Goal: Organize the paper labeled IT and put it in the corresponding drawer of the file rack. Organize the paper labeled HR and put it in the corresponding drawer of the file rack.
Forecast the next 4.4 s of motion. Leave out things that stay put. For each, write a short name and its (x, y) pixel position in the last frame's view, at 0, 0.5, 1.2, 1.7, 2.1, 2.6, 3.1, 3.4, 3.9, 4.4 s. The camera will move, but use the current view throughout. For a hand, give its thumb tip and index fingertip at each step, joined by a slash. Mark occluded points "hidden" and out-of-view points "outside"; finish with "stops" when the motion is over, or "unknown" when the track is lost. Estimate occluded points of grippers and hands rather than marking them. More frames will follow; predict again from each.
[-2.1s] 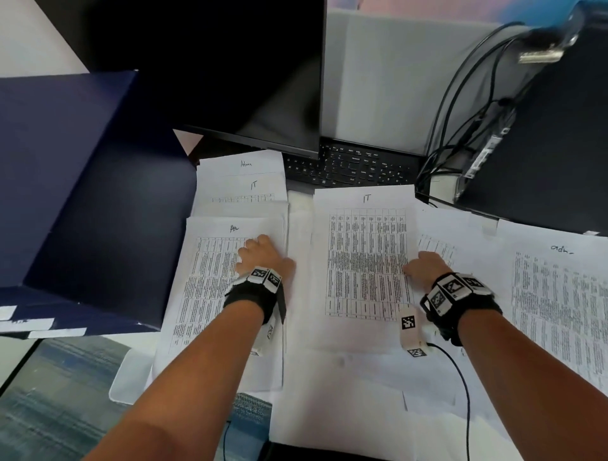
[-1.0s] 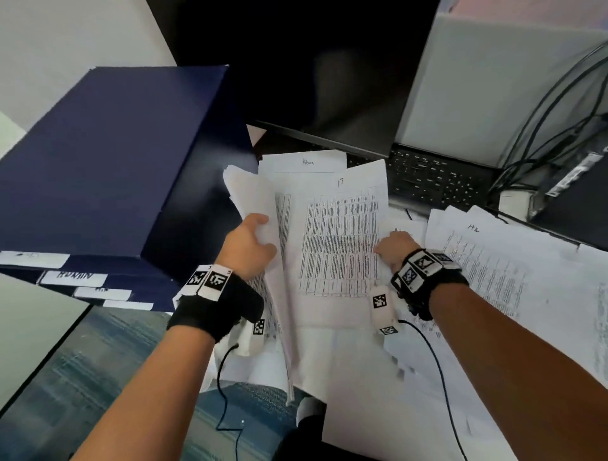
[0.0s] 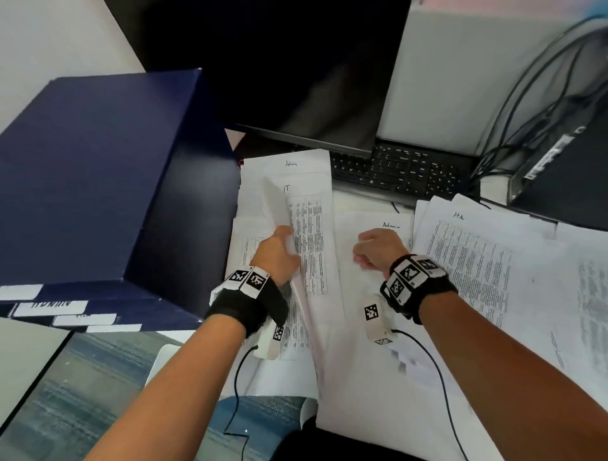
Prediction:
bunch of HR-labeled sheets: (465, 271) (441, 278) (444, 289) (442, 291) (442, 303) (439, 306) (439, 310) (439, 316) (439, 315) (443, 314)
left hand: (295, 254)/(292, 229) (341, 270)/(339, 242) (424, 297)/(430, 274) (441, 291)/(423, 254) (434, 273)/(427, 249) (430, 266)/(428, 263) (435, 233)/(424, 203) (435, 234)/(425, 213) (436, 241)/(429, 243) (451, 257)/(451, 230)
right hand: (358, 252)/(357, 240) (491, 281)/(494, 285) (541, 300)/(523, 298) (541, 309)/(539, 321) unknown

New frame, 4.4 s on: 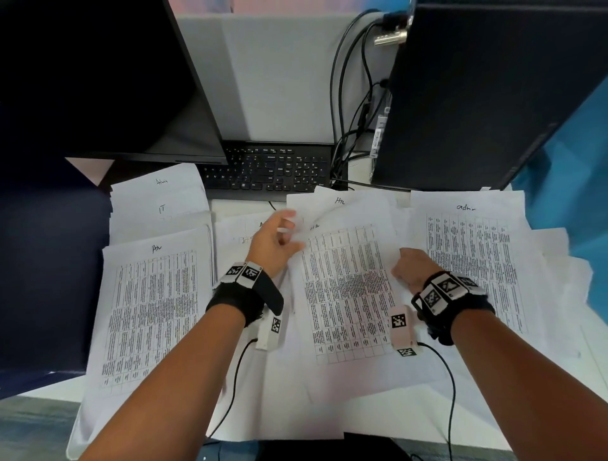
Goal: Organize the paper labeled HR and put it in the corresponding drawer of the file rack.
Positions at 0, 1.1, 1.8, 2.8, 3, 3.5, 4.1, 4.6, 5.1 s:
bunch of HR-labeled sheets: (348, 293) (360, 288) (361, 299) (354, 280) (343, 270) (297, 175) (288, 189) (233, 190) (177, 290)
left hand: (305, 244)/(300, 220) (304, 254)/(309, 253) (313, 252)/(308, 249) (308, 247)/(305, 242) (317, 243)/(309, 239) (236, 180)/(220, 151) (243, 202)/(234, 179) (173, 183)/(160, 170) (123, 318)/(134, 285)
right hand: (401, 269)/(397, 261) (418, 267)/(418, 282) (404, 273)/(409, 265) (397, 256)/(396, 248) (382, 238)/(391, 226) (357, 181)/(371, 139) (352, 199)/(351, 165) (302, 179)/(298, 172) (244, 276)/(239, 279)

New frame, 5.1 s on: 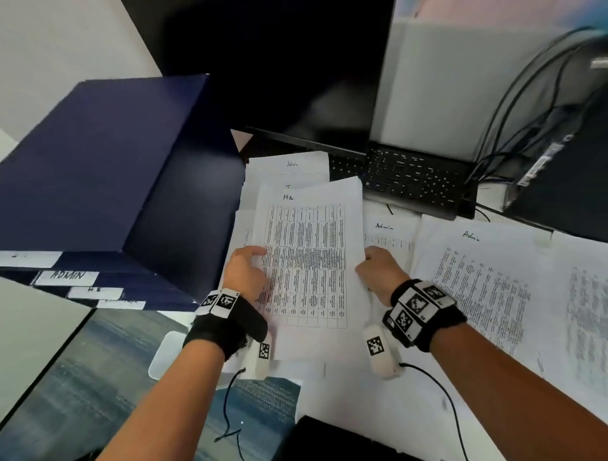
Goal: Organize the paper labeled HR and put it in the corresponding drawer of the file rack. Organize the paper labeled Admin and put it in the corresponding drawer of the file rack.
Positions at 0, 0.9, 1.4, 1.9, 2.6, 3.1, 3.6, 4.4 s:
bunch of HR-labeled sheets: (304, 265) (276, 279) (271, 279) stops
bunch of Admin-labeled printed sheets: (480, 299) (480, 299) (478, 315) (495, 348) (495, 366) (469, 329) (424, 288) (404, 278)
left hand: (254, 276)/(266, 250) (278, 289)/(251, 265) (408, 290)/(393, 275) (414, 292)/(411, 299) (390, 275)/(393, 283) (403, 287)/(393, 287) (348, 261)/(349, 255) (319, 251)/(316, 223)
right hand: (364, 270)/(356, 271) (379, 276)/(376, 275) (511, 313)/(517, 312) (540, 333)/(536, 314) (538, 328)/(522, 315) (520, 288)/(515, 285) (462, 279)/(456, 272) (448, 294)/(443, 277)

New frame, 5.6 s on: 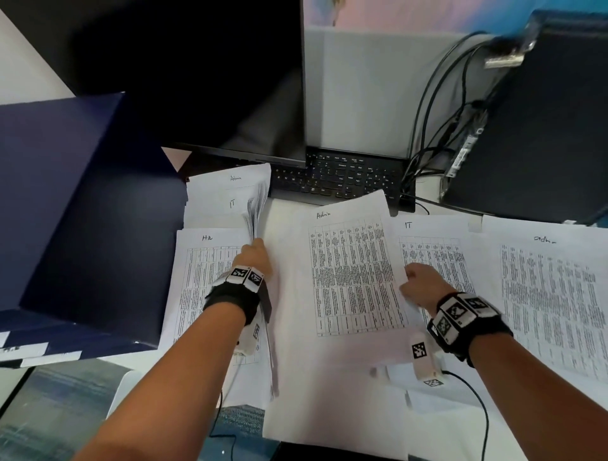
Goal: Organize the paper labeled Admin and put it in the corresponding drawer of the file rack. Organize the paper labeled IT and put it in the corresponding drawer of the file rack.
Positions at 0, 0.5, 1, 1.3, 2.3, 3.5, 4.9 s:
IT-labeled printed sheet: (228, 205) (213, 213) (206, 212) (206, 204) (232, 209) stops
bunch of HR-labeled sheets: (220, 299) (207, 297) (202, 296) (205, 291) (223, 295) (220, 303) (220, 303)
bunch of Admin-labeled printed sheets: (356, 278) (312, 244) (278, 238) (265, 239) (235, 180) stops
bunch of IT-labeled sheets: (442, 271) (442, 271) (442, 271) (442, 271) (442, 271) (427, 328) (434, 353)
left hand: (258, 263)/(256, 250) (219, 256)/(227, 236) (199, 262)/(212, 239) (201, 251)/(209, 230) (236, 258)/(242, 240) (376, 280)/(356, 269) (376, 295)/(367, 288)
right hand: (411, 293)/(409, 285) (356, 253)/(353, 251) (319, 242)/(322, 239) (303, 245)/(297, 241) (294, 248)/(297, 236) (468, 296)/(479, 296) (477, 289)/(499, 284)

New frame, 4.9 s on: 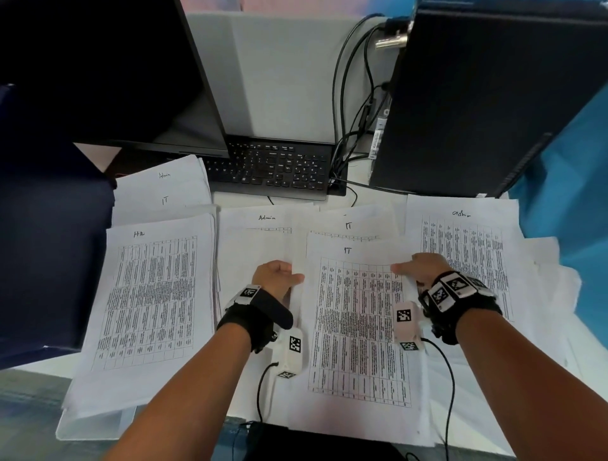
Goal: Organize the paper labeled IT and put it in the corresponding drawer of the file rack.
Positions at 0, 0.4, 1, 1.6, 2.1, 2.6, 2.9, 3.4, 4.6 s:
bunch of IT-labeled sheets: (359, 328) (365, 333) (346, 323) (350, 316) (314, 290) (303, 263) (258, 169) (216, 185) (235, 252)
left hand: (304, 278)/(294, 272) (264, 261)/(266, 263) (307, 274)/(309, 264) (331, 254)/(329, 253) (279, 233)/(264, 236) (271, 253)/(266, 252) (232, 201)/(231, 197) (223, 191)/(208, 170) (213, 252)/(188, 250)
right hand: (394, 264)/(417, 257) (395, 274)/(402, 273) (388, 247)/(391, 242) (399, 264)/(401, 264) (379, 236)/(375, 244) (361, 239)/(361, 242) (350, 175)/(350, 168) (332, 195)/(335, 173) (320, 254)/(321, 253)

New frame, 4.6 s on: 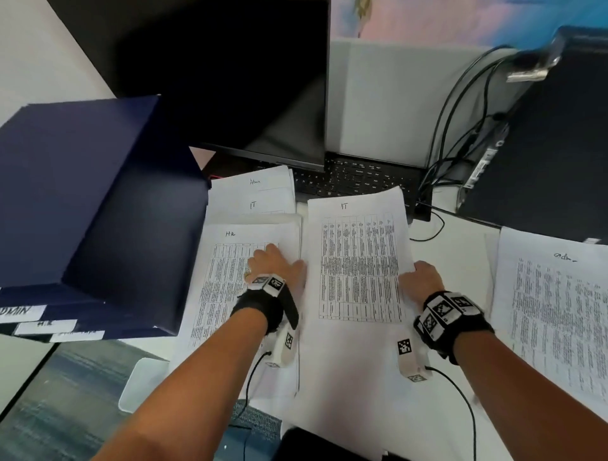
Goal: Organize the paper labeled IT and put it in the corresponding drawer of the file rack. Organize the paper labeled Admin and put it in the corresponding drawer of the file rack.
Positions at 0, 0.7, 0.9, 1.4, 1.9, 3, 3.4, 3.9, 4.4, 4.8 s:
bunch of HR-labeled sheets: (231, 299) (234, 300) (235, 299) (235, 290) (204, 288) (238, 296) (231, 298) stops
bunch of IT-labeled sheets: (360, 271) (358, 271) (359, 270) (347, 269) (279, 246) (251, 203) stops
Admin sheet with blank cover page: (337, 375) (337, 375) (337, 375) (337, 375) (337, 375) (337, 375) (338, 327) (366, 311) (359, 302) (360, 294)
left hand: (301, 262)/(275, 256) (275, 268)/(282, 234) (266, 263)/(270, 251) (248, 259)/(258, 251) (188, 245)/(204, 231) (271, 263)/(272, 252) (307, 296)/(296, 266) (327, 258)/(311, 245) (300, 257)/(285, 248) (285, 276)/(270, 272)
right hand: (406, 279)/(404, 277) (404, 280)/(400, 281) (405, 283)/(401, 280) (386, 277)/(394, 269) (329, 246)/(335, 239) (381, 272)/(391, 266) (399, 268)/(404, 259) (429, 239)/(432, 237) (406, 289)/(414, 285) (408, 292)/(414, 281)

